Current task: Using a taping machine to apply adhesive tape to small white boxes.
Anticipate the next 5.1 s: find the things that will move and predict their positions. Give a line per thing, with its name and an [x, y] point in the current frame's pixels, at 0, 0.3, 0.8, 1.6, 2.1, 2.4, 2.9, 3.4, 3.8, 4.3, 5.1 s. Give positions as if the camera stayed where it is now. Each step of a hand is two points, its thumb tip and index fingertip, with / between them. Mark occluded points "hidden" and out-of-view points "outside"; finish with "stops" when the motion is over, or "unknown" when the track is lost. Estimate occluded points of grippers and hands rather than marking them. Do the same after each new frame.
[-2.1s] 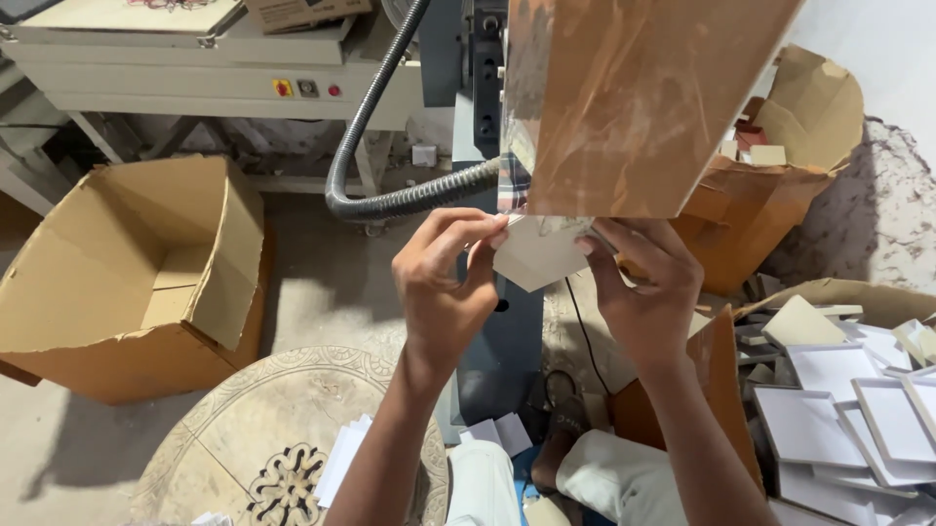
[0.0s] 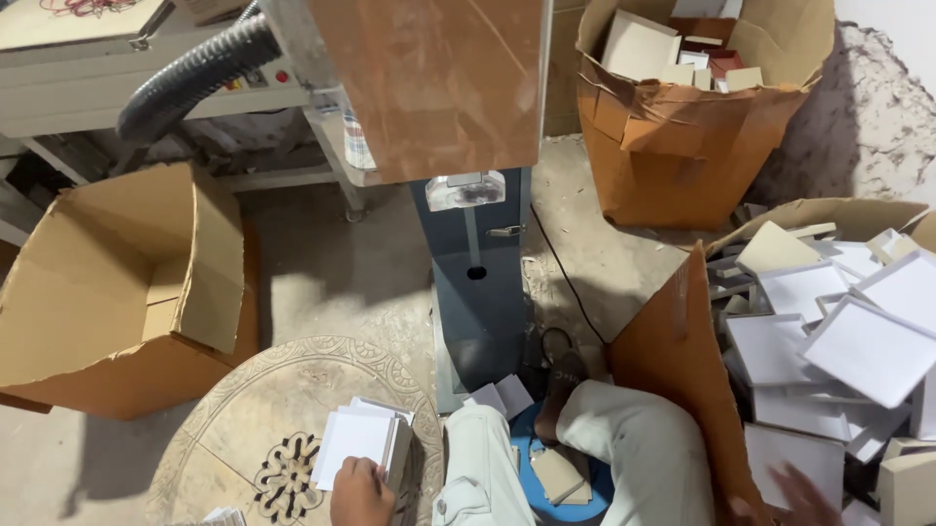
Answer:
small white cardboard box: [354, 449] [467, 417] [463, 246] [469, 229] [459, 226] [459, 224] [455, 225] [483, 206] [456, 228] [487, 303] [547, 423]
left hand: [380, 471]/[376, 471] [427, 444]/[425, 436] [410, 253]/[389, 226] [397, 234]/[414, 206] [399, 218]/[398, 204] [397, 223]/[400, 201] [401, 215]/[397, 199] [450, 247]/[448, 239] [395, 222]/[393, 204] [440, 395]/[392, 236] outside/[454, 342]
right hand: outside/[752, 505] [567, 429]/[564, 385] [502, 236]/[515, 195] [513, 219]/[525, 191] [507, 210]/[509, 190] [513, 210]/[520, 173] [503, 210]/[500, 181] [496, 242]/[489, 204] [503, 221]/[501, 186] [530, 350]/[524, 342] [607, 525]/[678, 346]

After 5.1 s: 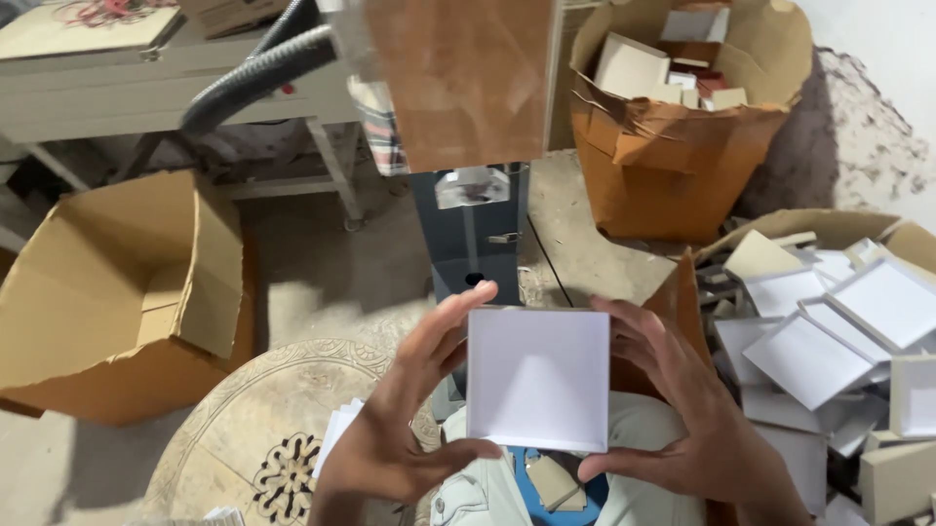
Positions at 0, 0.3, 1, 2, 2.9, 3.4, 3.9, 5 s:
small white cardboard box: [538, 378] [568, 374] [574, 384] hidden hidden hidden hidden hidden
small white cardboard box: [339, 435] [339, 435] [339, 435] [413, 420] [444, 205] [447, 200] [439, 207] [436, 202]
left hand: [506, 468]/[460, 295] [520, 478]/[480, 297] [525, 487]/[480, 321] [390, 449]/[387, 433] [406, 213]/[413, 171] [416, 203]/[418, 173] [401, 202]/[413, 174] [395, 200]/[399, 173]
right hand: [588, 471]/[650, 303] [614, 474]/[690, 306] [630, 483]/[719, 300] [558, 420]/[561, 373] [497, 203]/[500, 168] [501, 193]/[508, 151] [503, 201]/[506, 168] [490, 199]/[499, 162]

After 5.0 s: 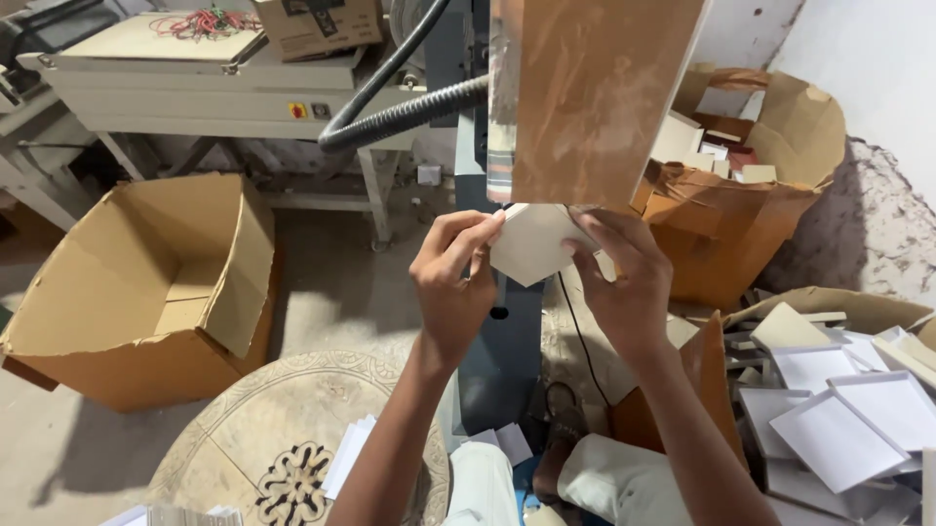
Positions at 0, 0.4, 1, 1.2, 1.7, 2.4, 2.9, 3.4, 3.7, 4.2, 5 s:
small white cardboard box: [534, 241] [536, 241] [572, 346] [581, 354] [621, 408] hidden hidden hidden hidden hidden hidden
small white cardboard box: [348, 457] [348, 457] [348, 457] [348, 457] [348, 457] [369, 466] [401, 450] [521, 249] [523, 236] [546, 233] [559, 240]
left hand: [483, 234]/[497, 210] [492, 235]/[496, 213] [523, 412]/[494, 278] [527, 423]/[495, 284] [563, 498]/[540, 320] [395, 487]/[381, 491] [406, 479]/[402, 478] [480, 249]/[480, 222] [483, 230]/[494, 209] [517, 257]/[527, 245] [512, 248]/[530, 238]
right hand: [569, 243]/[585, 210] [569, 247]/[579, 217] [601, 416]/[610, 372] [636, 451]/[664, 309] [675, 510]/[759, 329] outside [603, 467]/[608, 429] [559, 266]/[574, 223] [567, 244]/[572, 213] [575, 262]/[581, 227] [577, 253]/[585, 220]

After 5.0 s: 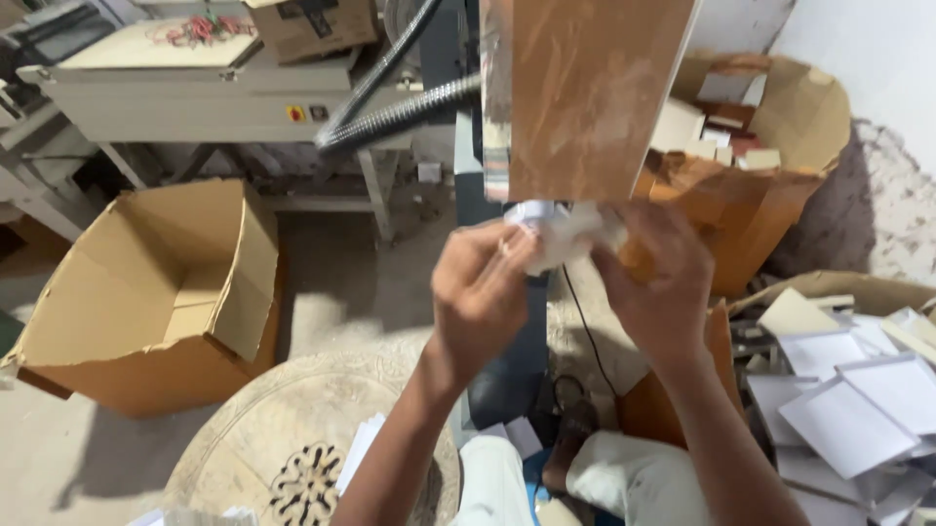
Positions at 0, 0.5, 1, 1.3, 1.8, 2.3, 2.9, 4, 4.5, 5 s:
small white cardboard box: [563, 237] [544, 238] [539, 238] [544, 243] [594, 368] [641, 434] [664, 440] hidden hidden hidden
small white cardboard box: [360, 454] [360, 454] [360, 454] [360, 454] [360, 454] [360, 454] [360, 454] [398, 430] [386, 446] [521, 359]
left hand: [515, 246]/[534, 235] [496, 225]/[506, 202] [488, 234]/[497, 211] [498, 240]/[493, 212] [538, 449]/[498, 281] outside/[536, 346] [585, 520]/[562, 348] [415, 449]/[404, 445] [410, 468]/[405, 469] [484, 360]/[479, 350]
right hand: [582, 247]/[590, 213] [575, 237]/[581, 202] [575, 237]/[579, 202] [580, 241]/[590, 212] [619, 413]/[617, 408] [680, 524]/[714, 338] outside/[745, 373] unknown

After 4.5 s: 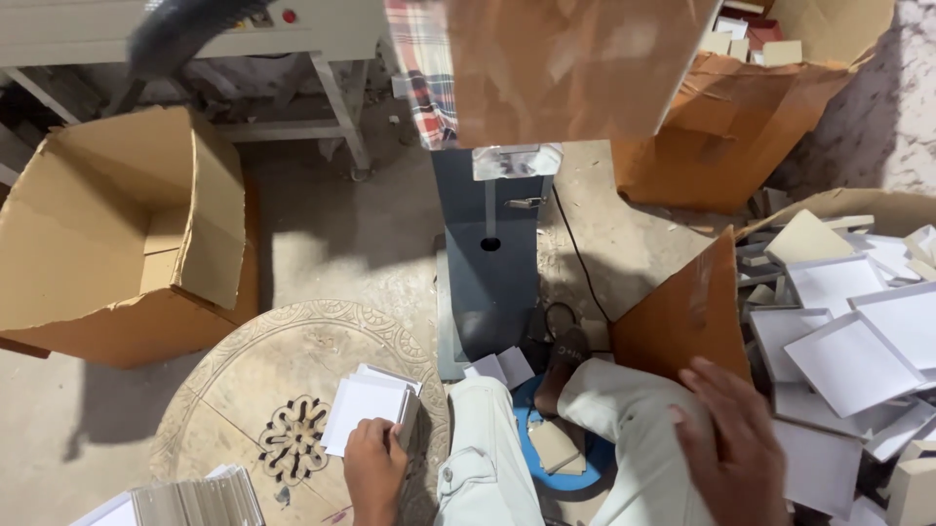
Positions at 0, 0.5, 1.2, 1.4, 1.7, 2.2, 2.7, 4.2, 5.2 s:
small white cardboard box: [364, 415] [498, 346] [511, 199] [522, 195] [525, 200] [514, 195] [512, 199] [559, 363] [565, 486]
left hand: [396, 429]/[390, 431] [452, 345]/[445, 335] [458, 184]/[466, 159] [465, 191]/[482, 164] [464, 187]/[469, 164] [448, 183]/[456, 159] [452, 182]/[452, 156] [499, 439]/[456, 272] outside/[479, 411]
right hand: [679, 413]/[697, 375] [545, 355]/[533, 305] [566, 188]/[575, 151] [568, 193]/[576, 144] [583, 185]/[609, 131] [571, 186]/[578, 145] [572, 189]/[569, 148] [585, 421]/[584, 411] outside/[626, 404]

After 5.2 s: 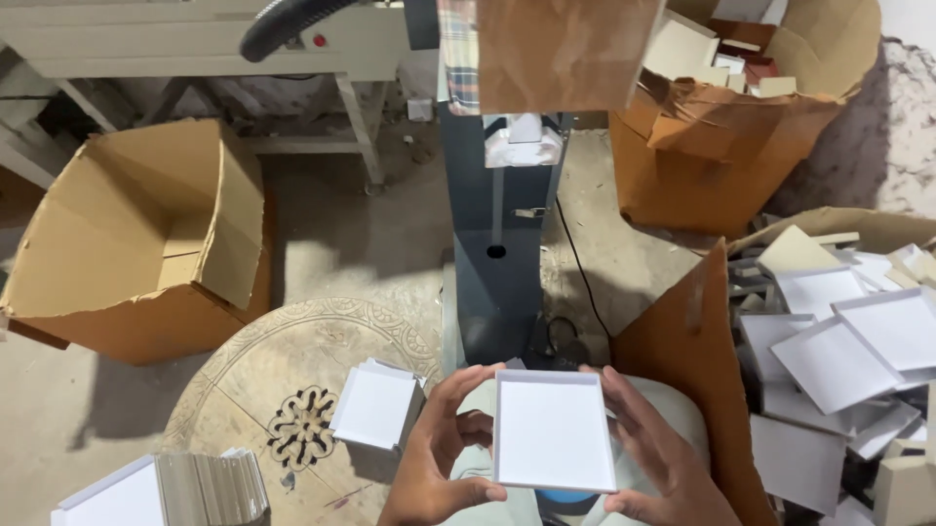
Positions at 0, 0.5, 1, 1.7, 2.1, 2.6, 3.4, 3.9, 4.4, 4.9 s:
small white cardboard box: [553, 430] [570, 448] hidden hidden hidden hidden hidden hidden hidden hidden
small white cardboard box: [374, 406] [374, 406] [362, 409] [513, 272] [508, 155] [516, 155] [507, 163] [501, 165] [486, 144] [498, 160]
left hand: [503, 496]/[481, 369] [519, 510]/[498, 382] [403, 419]/[389, 422] [475, 259]/[478, 260] [466, 149]/[475, 121] [472, 160]/[492, 137] [464, 162]/[483, 137] [474, 172]/[476, 145] [455, 154]/[458, 131] [453, 169]/[467, 135]
right hand: [605, 494]/[610, 372] [664, 495]/[640, 385] [858, 456]/[866, 414] [561, 279]/[559, 228] [557, 166]/[558, 132] [557, 175]/[567, 144] [558, 174]/[566, 146] [561, 156]/[583, 134] [556, 158]/[568, 137] [558, 171]/[566, 145]

